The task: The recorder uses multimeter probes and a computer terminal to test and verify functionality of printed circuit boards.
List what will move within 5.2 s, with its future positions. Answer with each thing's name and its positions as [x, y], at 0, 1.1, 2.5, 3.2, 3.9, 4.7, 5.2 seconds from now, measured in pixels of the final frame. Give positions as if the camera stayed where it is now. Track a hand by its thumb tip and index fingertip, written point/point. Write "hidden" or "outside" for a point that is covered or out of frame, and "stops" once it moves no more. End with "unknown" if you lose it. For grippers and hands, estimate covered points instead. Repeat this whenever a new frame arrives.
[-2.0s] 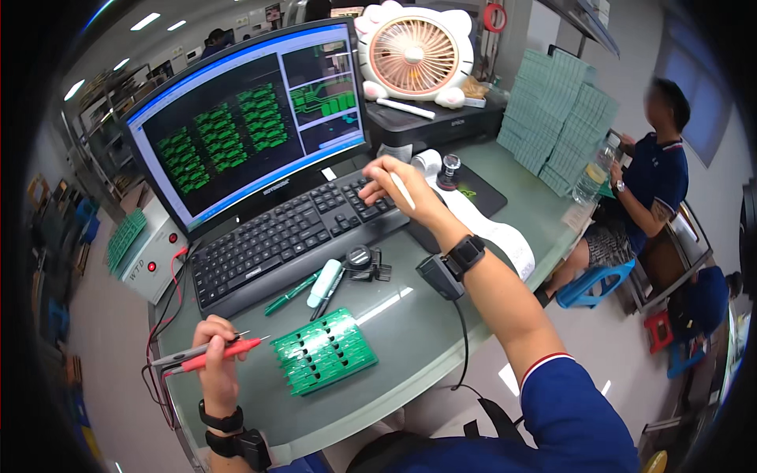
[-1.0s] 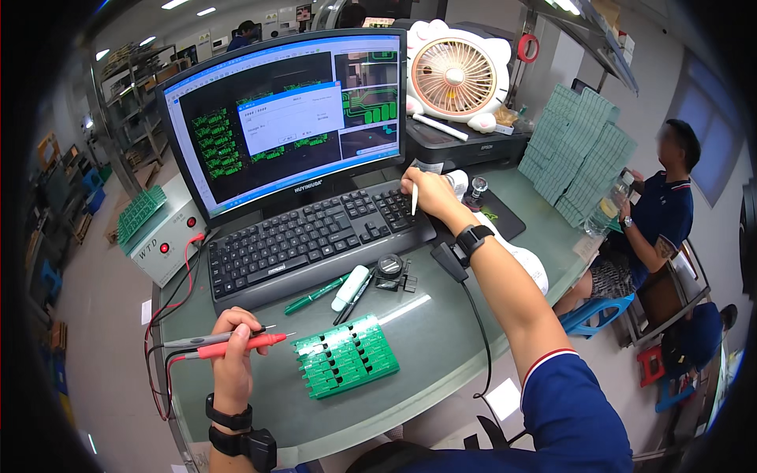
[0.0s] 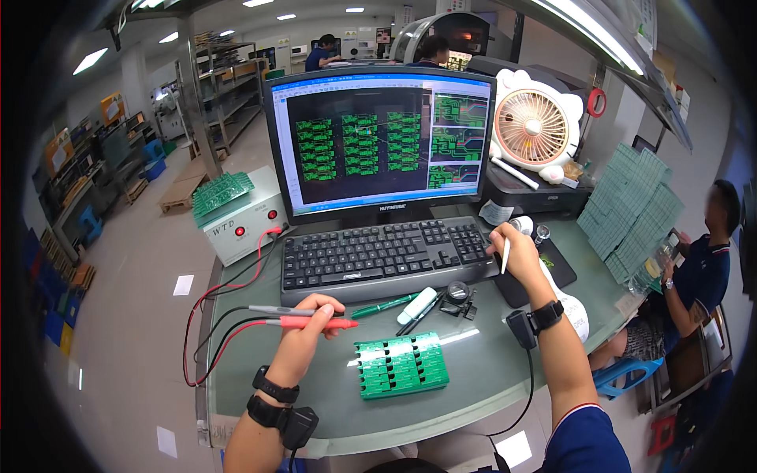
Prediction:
red multimeter probe: [317, 323] [317, 299] [267, 307] [331, 371] [304, 373] [309, 383] [312, 384]
grey multimeter probe: [296, 312] [310, 288] [251, 294] [374, 344] [416, 353] [418, 360] [419, 362]
white and yellow craft knife: [506, 252] [516, 273] [440, 360] [417, 342] [432, 359] stops
green circuit board panel: [401, 363] [401, 363] [379, 366] [368, 391] stops
left hand: [329, 307]/[338, 312] [317, 279]/[346, 293] [255, 281]/[284, 290] [351, 356]/[360, 388] [327, 371]/[338, 386] [338, 384]/[327, 378] [342, 384]/[329, 377]
right hand: [493, 235]/[495, 240] [486, 252]/[483, 252] [416, 402]/[419, 355] [359, 343]/[370, 343] [392, 369]/[402, 365] [393, 375]/[405, 366] [392, 377]/[404, 368]

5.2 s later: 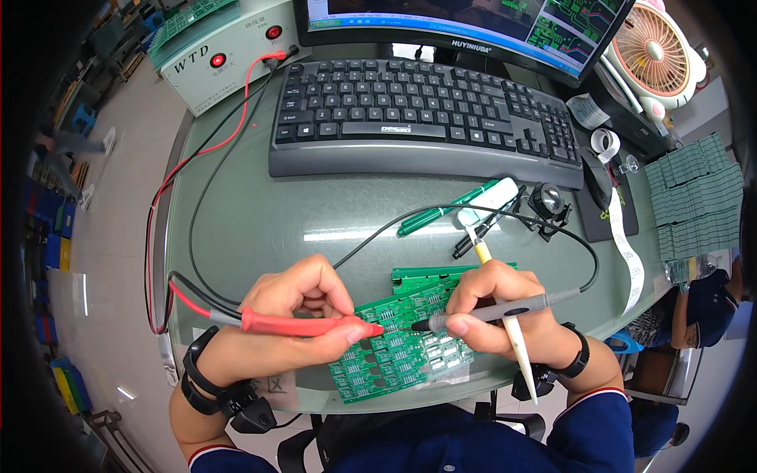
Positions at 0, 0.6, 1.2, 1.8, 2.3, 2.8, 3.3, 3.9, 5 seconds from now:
red multimeter probe: [311, 326] [314, 336] [315, 339] [306, 325] [305, 303] [225, 324] [324, 384] [326, 387] hidden
grey multimeter probe: [494, 312] [493, 315] [492, 316] [485, 303] [312, 249] [213, 301] [311, 353] [305, 362] hidden
white and yellow craft knife: [509, 319] [506, 322] [506, 323] [512, 314] [441, 318] [499, 333] [566, 239] [574, 240] [508, 289]
green circuit board panel: [400, 342] [400, 342] [400, 342] [400, 342] [400, 342] [450, 332] [462, 323] stops
black folding magnifier: [544, 207] [544, 207] [544, 207] [544, 207] [544, 207] [544, 207] [538, 202] [545, 202] [458, 308]
left hand: [361, 329]/[339, 312] [370, 338]/[340, 315] [369, 338]/[342, 315] [352, 331]/[339, 312] [349, 313]/[348, 303] [203, 270]/[278, 322] [362, 394]/[409, 391] [369, 396]/[408, 392] [371, 414]/[386, 387]
right hand: [447, 328]/[466, 314] [441, 332]/[465, 318] [441, 330]/[466, 318] [447, 310]/[467, 304] [383, 350]/[391, 283] [469, 370]/[482, 309] [546, 230]/[568, 218] [558, 223]/[570, 221] [488, 314]/[483, 297]

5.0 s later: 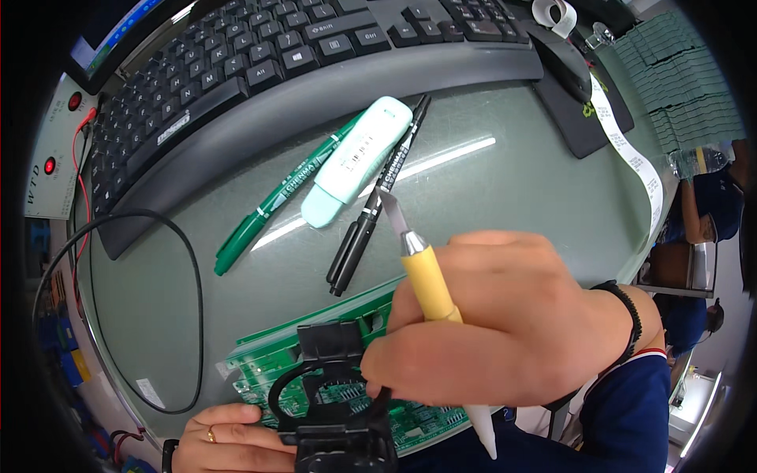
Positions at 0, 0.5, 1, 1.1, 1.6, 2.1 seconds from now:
white and yellow craft knife: [442, 319] [435, 333] [428, 346] [426, 347] [414, 369] [438, 381]
black folding magnifier: [336, 402] [336, 396] [335, 389] [336, 388] [337, 379] [346, 391]

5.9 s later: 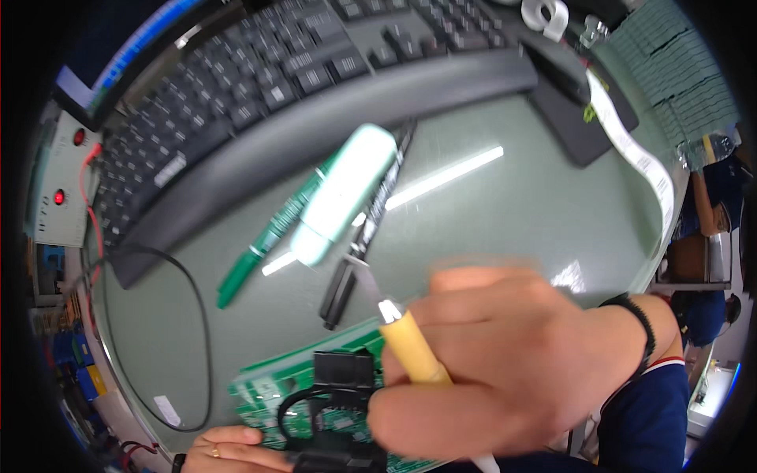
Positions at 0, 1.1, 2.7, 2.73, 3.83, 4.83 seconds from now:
red multimeter probe: hidden [147, 293] outside outside [237, 431] [250, 455]
grey multimeter probe: hidden [121, 269] [210, 469] [239, 472] [445, 325] [460, 333]
white and yellow craft knife: [426, 367] [445, 343] [478, 458] [452, 470] [503, 375] [490, 389]
black folding magnifier: [334, 414] [347, 389] [551, 204] stops
left hand: outside [128, 254]/[180, 214] outside outside [292, 426]/[260, 404] [305, 437]/[264, 413]
right hand: [411, 401]/[405, 401] [389, 368]/[401, 341] outside/[346, 401] outside/[317, 418] [358, 381]/[410, 358] [360, 404]/[410, 365]

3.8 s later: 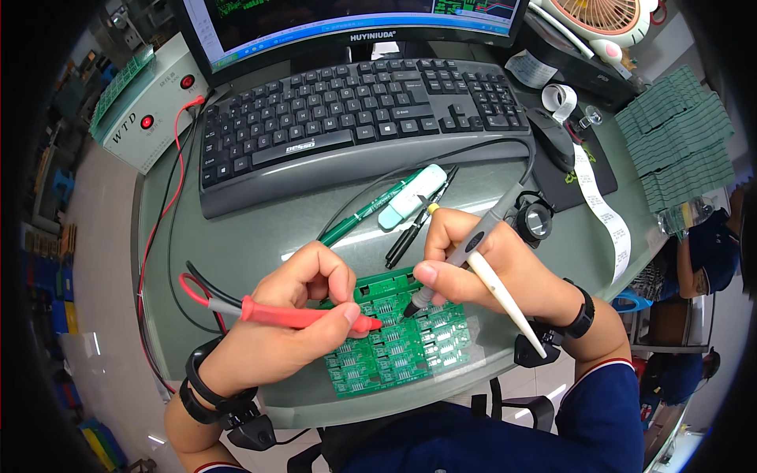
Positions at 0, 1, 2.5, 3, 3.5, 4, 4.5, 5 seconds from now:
red multimeter probe: [310, 317] [314, 337] [294, 401] stops
grey multimeter probe: [465, 251] [472, 256] [277, 372] stops
white and yellow craft knife: [491, 284] [484, 292] [487, 339] [485, 340] [484, 346] [490, 320] stops
left hand: [358, 313]/[339, 295] [364, 323]/[342, 300] [336, 397]/[373, 392] stops
right hand: [417, 274]/[441, 275] [413, 291]/[441, 278] [419, 336]/[436, 326] [418, 337]/[435, 324] [416, 340]/[433, 327] [413, 329]/[426, 312] [407, 327]/[430, 317] [406, 326]/[432, 316]

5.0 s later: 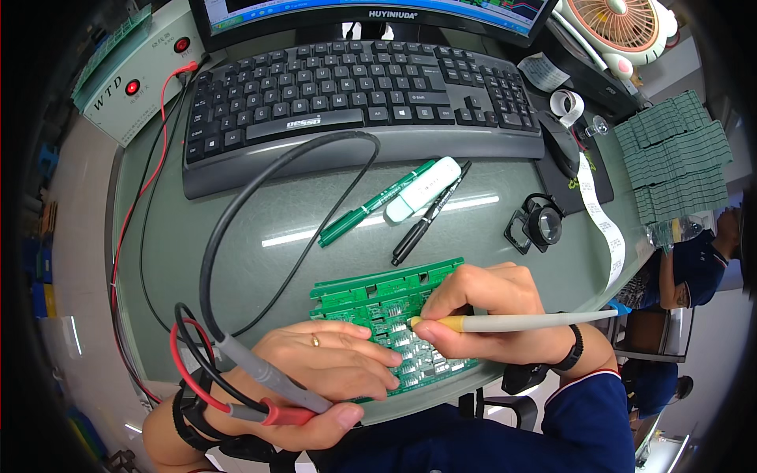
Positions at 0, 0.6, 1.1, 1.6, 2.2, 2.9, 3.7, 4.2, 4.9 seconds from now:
red multimeter probe: [299, 415] [301, 416] [301, 419] [301, 418] [300, 417] [303, 414] [313, 331] [309, 335] [319, 355]
grey multimeter probe: [277, 380] [276, 382] [277, 385] [275, 385] [274, 383] [278, 378] [501, 251] [494, 258] [502, 271]
white and yellow craft knife: [506, 323] [505, 328] [505, 334] [505, 335] [507, 331] [507, 310] [527, 281] [513, 284] [512, 287]
left hand: [349, 412]/[377, 399] [353, 409]/[375, 400] [353, 411]/[374, 400] [351, 411]/[373, 401] [354, 410]/[373, 400] [359, 409]/[374, 401] [370, 329]/[344, 307] [362, 323]/[339, 303] [371, 331]/[348, 309]
right hand: [418, 331]/[446, 321] [419, 331]/[447, 323] [420, 332]/[450, 325] [421, 332]/[451, 324] [421, 331]/[455, 322] [432, 318]/[446, 301] [456, 273]/[486, 249] [448, 282]/[481, 256] [445, 302]/[474, 276]

